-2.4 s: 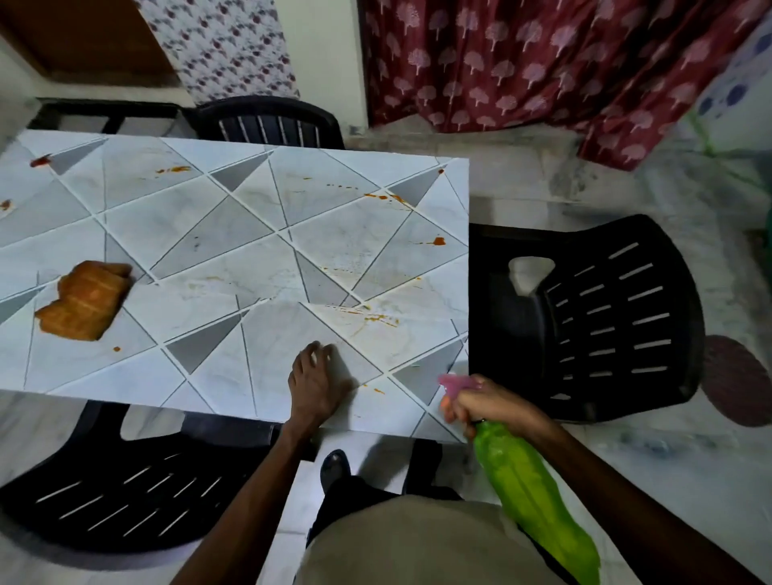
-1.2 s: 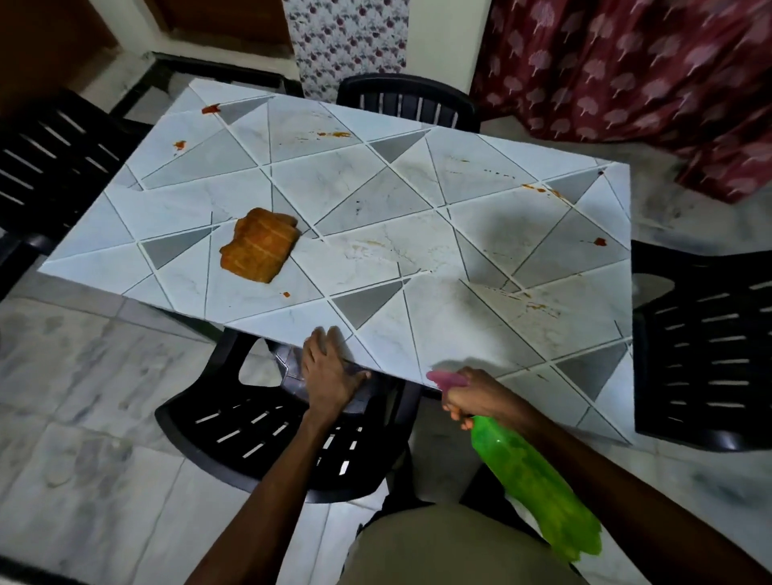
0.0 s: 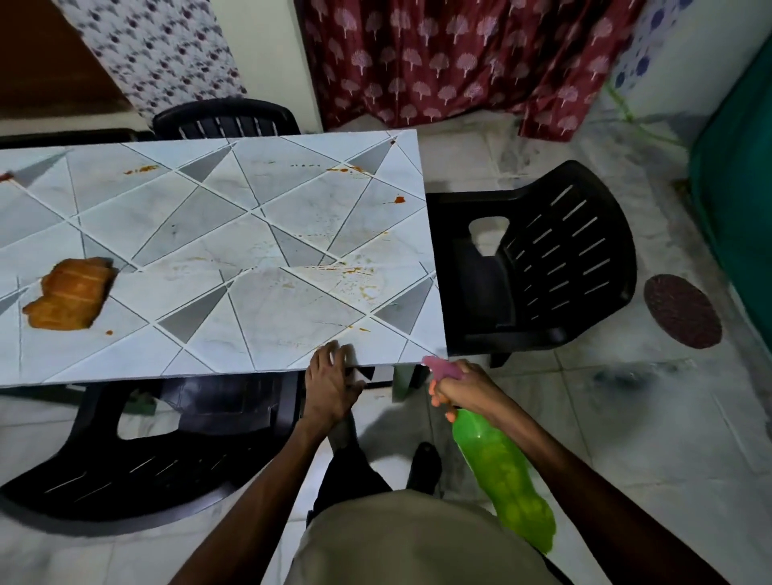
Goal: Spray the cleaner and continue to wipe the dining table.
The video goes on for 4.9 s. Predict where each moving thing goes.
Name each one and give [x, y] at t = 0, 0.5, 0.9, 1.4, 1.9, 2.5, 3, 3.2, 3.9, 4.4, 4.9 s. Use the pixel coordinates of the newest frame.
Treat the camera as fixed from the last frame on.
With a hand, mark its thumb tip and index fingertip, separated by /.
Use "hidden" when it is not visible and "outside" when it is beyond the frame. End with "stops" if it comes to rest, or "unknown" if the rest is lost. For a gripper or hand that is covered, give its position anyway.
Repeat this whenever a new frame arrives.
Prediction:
green spray bottle with pink nozzle: [493, 456] [333, 295] [157, 205] [52, 174] [44, 170] [64, 175] stops
orange cleaning cloth: [71, 294] [71, 294] [71, 294] [81, 285] [89, 288] [100, 287] [211, 252] [279, 243] [368, 260] [375, 267] [376, 272]
left hand: [366, 386]/[343, 353] [261, 310]/[252, 304] [142, 277]/[138, 271] [69, 271]/[48, 267] [83, 280]/[59, 274] [82, 270]/[79, 283] [212, 232]/[220, 247] [277, 221]/[283, 236] [332, 261]/[321, 257] [341, 260]/[327, 252] [368, 254]/[354, 259]
right hand: [444, 392]/[421, 379] [285, 251]/[261, 216] [104, 163]/[84, 117] outside outside [124, 226]/[107, 225] [198, 266]/[202, 240] [277, 255]/[283, 235] [405, 246]/[397, 251] [399, 283]/[411, 290] [381, 263]/[389, 269]

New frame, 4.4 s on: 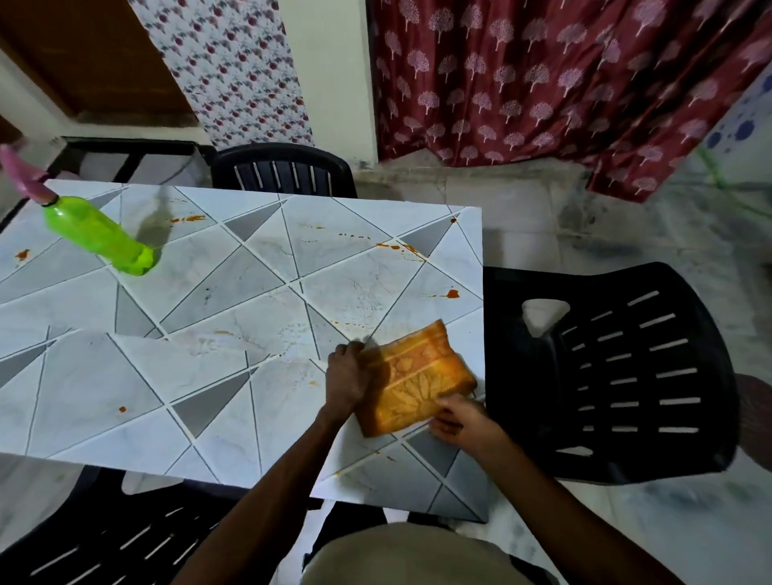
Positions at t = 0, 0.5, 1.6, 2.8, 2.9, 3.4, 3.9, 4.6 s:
orange cleaning cloth: [411, 379] [411, 381] [482, 352] [459, 288] [456, 269] [467, 174] [446, 221] [458, 256]
left hand: [374, 368]/[360, 352] [405, 361]/[389, 361] [459, 330]/[463, 323] [425, 275]/[428, 266] [429, 265]/[421, 250] [453, 179]/[457, 171] [404, 227]/[394, 203] [402, 233]/[394, 205]
right hand: [437, 408]/[451, 414] [419, 382]/[427, 382] [496, 334]/[487, 326] [474, 288]/[486, 282] [471, 267]/[484, 261] [488, 182]/[490, 173] [438, 223]/[446, 200] [448, 256]/[453, 231]

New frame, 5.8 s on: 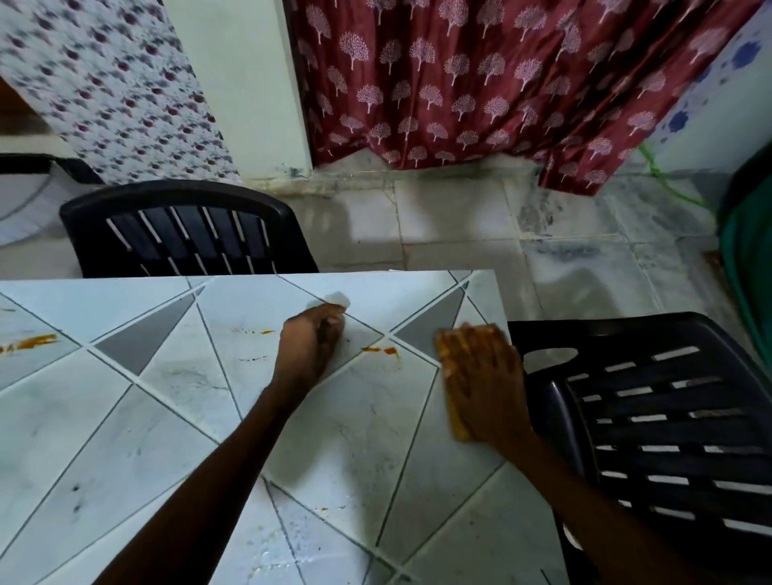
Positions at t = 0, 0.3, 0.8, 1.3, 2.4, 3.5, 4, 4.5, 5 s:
orange cleaning cloth: [468, 379] [373, 322] [377, 312] [398, 323] [289, 307] [204, 323] [191, 365] [190, 428] [184, 494]
left hand: [338, 317]/[344, 309] [287, 349]/[300, 342] [247, 386]/[253, 348] [241, 410]/[228, 376] [173, 425]/[156, 395] [75, 454]/[65, 430] [38, 511]/[19, 485] [2, 566]/outside outside
right hand: [452, 372]/[454, 331] [353, 318]/[352, 282] [360, 302]/[370, 273] [378, 314]/[387, 282] [263, 301]/[266, 270] [168, 322]/[173, 289] [167, 371]/[151, 341] [174, 439]/[146, 413] [172, 507]/[134, 479]

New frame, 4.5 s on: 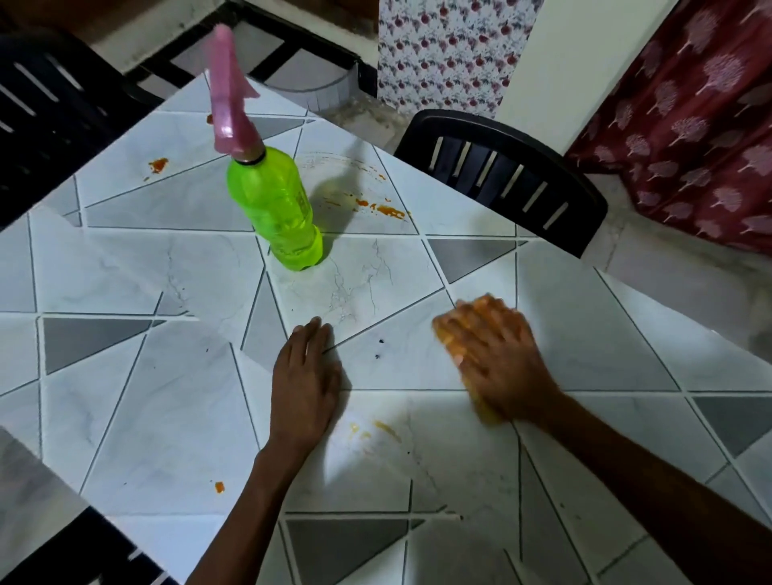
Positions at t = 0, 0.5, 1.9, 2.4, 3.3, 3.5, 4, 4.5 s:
orange cleaning cloth: [480, 355] [464, 406] [688, 571] outside outside outside outside outside
left hand: [334, 364]/[327, 329] [318, 379]/[321, 333] [536, 404]/[527, 370] [560, 418]/[543, 382] [679, 540]/[666, 463] [666, 533]/[668, 463] outside/[656, 526] outside
right hand: [463, 355]/[448, 319] [448, 408]/[432, 366] [641, 543]/[678, 509] [725, 560]/[771, 536] outside outside outside outside

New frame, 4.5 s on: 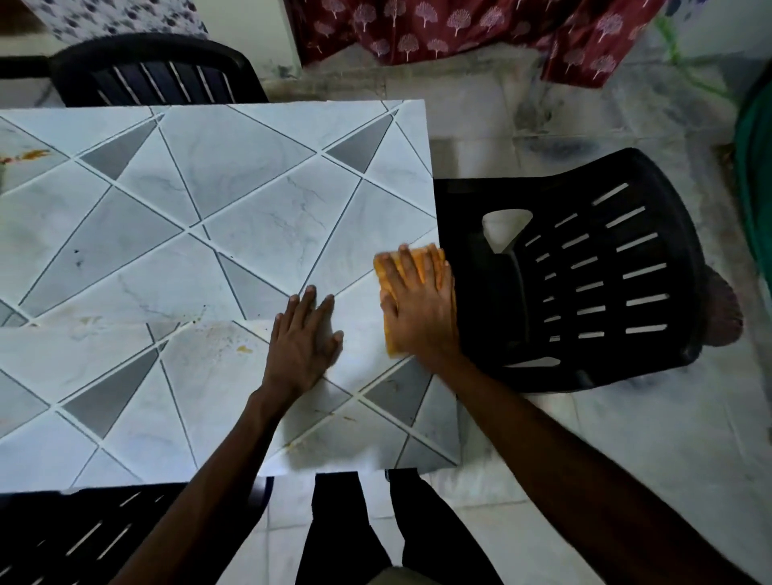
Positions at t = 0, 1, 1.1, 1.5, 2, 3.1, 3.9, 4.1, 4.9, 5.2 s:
orange cleaning cloth: [413, 297] [432, 425] [437, 406] [356, 442] [315, 395] [388, 319] [311, 275] [206, 280] [158, 376] [161, 289]
left hand: [341, 335]/[328, 300] [272, 390]/[273, 355] [271, 390]/[271, 360] [255, 395]/[262, 362] [240, 398]/[259, 364] [204, 425]/[205, 391] [140, 397]/[140, 367] [111, 399]/[110, 373] [79, 426]/[74, 395] [62, 430]/[51, 403]
right hand: [388, 297]/[391, 259] [406, 419]/[409, 377] [415, 391]/[427, 351] [333, 439]/[337, 393] [293, 383]/[301, 343] [364, 313]/[369, 280] [287, 266]/[294, 238] [179, 286]/[171, 258] [147, 391]/[111, 366] [133, 288]/[136, 256]

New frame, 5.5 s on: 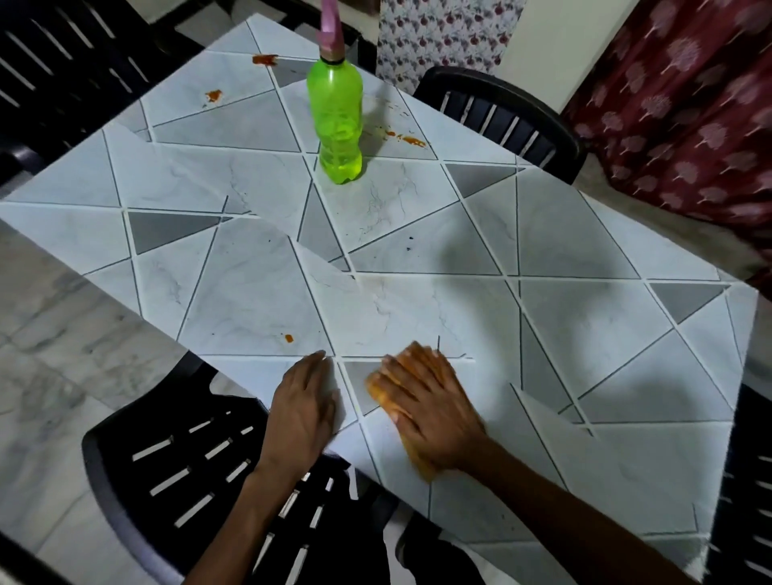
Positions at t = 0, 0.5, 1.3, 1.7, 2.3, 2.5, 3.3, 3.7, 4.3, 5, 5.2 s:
orange cleaning cloth: [415, 405] [398, 393] [449, 441] [569, 539] [602, 536] outside outside outside [566, 537] [534, 545] [483, 460]
left hand: [335, 392]/[327, 365] [321, 407]/[324, 363] [370, 406]/[339, 371] [421, 451]/[402, 406] [426, 449]/[398, 404] [429, 448]/[398, 403] [421, 444]/[396, 408] [425, 455]/[397, 410] [422, 457]/[397, 407] [382, 432]/[381, 403] [348, 426]/[345, 398]
right hand: [398, 407]/[381, 369] [371, 392]/[361, 352] [427, 436]/[430, 393] [550, 514]/[581, 487] [590, 509]/[620, 482] [564, 576]/[589, 540] [534, 565]/[550, 520] outside [547, 507]/[563, 472] [523, 511]/[545, 478] [474, 437]/[493, 409]

